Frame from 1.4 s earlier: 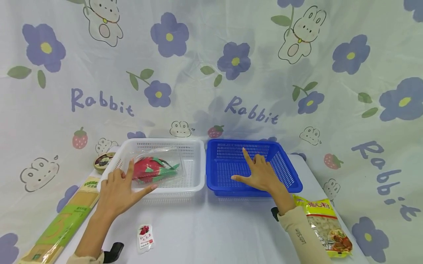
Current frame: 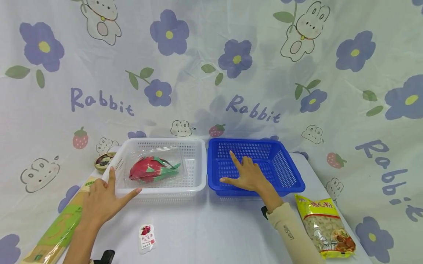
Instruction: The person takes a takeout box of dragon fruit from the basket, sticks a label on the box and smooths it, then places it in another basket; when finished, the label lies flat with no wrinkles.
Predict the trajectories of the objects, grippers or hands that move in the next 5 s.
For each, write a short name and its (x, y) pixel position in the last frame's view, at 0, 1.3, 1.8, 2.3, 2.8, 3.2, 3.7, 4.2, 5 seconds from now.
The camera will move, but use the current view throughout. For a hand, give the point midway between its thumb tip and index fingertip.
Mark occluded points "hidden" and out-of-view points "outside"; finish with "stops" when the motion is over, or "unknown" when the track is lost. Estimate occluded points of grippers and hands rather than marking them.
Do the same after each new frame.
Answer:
left hand: (117, 180) (107, 186) stops
right hand: (223, 167) (216, 169) (212, 169) (205, 167) (200, 167) (195, 168) (192, 167) (188, 167) (183, 169)

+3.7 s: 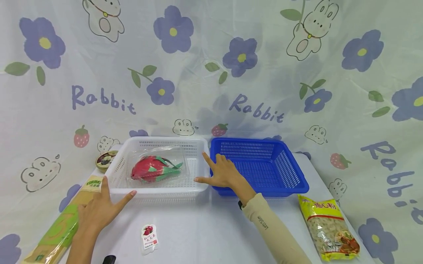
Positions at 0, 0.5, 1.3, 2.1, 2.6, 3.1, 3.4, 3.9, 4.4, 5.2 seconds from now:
right hand: (195, 167) (191, 167) (186, 169) (182, 170) (178, 173) (176, 173) (175, 173) (172, 173) (170, 172) (168, 163)

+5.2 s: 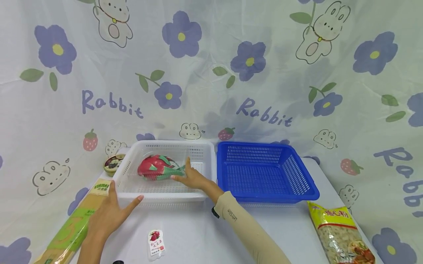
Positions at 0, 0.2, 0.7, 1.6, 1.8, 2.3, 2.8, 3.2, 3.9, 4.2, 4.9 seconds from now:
clear plastic box of dragon fruit: (160, 165) (161, 164) (161, 163) (163, 163) (165, 163) (169, 161) (171, 161) (171, 163) (174, 165) stops
left hand: (116, 192) (117, 191) (117, 192) (116, 192) (116, 192) (116, 191) (115, 191) (126, 178) (144, 170) stops
right hand: (175, 167) (175, 164) (177, 158) (181, 161) (183, 161) (190, 159) (194, 158) (194, 160) (198, 161) (199, 162) (201, 164)

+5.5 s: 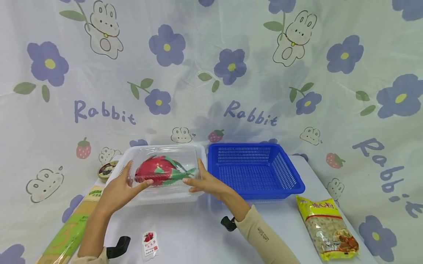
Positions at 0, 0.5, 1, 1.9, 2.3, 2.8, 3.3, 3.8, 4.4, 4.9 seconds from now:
clear plastic box of dragon fruit: (163, 169) (165, 169) (170, 171) (175, 178) (177, 180) (179, 186) (182, 191) (188, 198) (191, 206) (194, 214)
left hand: (134, 172) (135, 172) (139, 176) (145, 182) (146, 185) (147, 191) (150, 197) (156, 205) (159, 214) (161, 222)
right hand: (187, 168) (190, 168) (193, 171) (201, 178) (203, 182) unknown

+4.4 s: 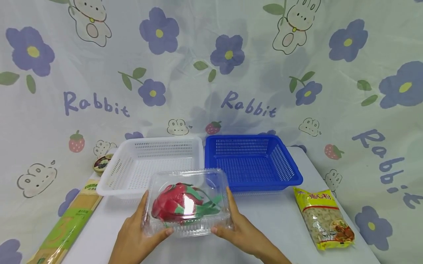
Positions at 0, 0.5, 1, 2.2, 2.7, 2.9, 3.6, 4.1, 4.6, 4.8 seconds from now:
clear plastic box of dragon fruit: (187, 202) (190, 209) (193, 216) (193, 221) (194, 221) (194, 222) (198, 221) stops
left hand: (154, 210) (157, 218) (161, 224) (161, 230) (162, 231) (163, 232) (166, 231) (168, 230) stops
right hand: (218, 206) (221, 212) (224, 220) (224, 225) stops

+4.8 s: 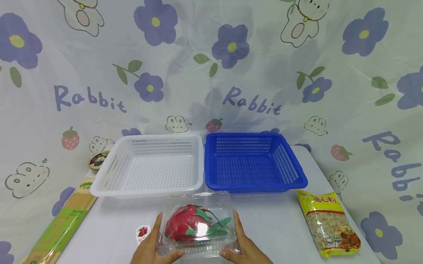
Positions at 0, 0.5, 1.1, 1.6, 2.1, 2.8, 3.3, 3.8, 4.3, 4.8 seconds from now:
white dragon fruit label sticker: (143, 237) (143, 237) (143, 237) (143, 237) (147, 235) (147, 232) (140, 228) (172, 223) (183, 237) (192, 238)
left hand: (166, 233) (167, 234) (143, 245) (135, 256) (140, 255) (143, 250) (139, 241) (170, 239) (191, 257) (195, 254)
right hand: (226, 231) (227, 231) (231, 233) (233, 232) (236, 234) (236, 233) (245, 220) (210, 225) (181, 245) (181, 246)

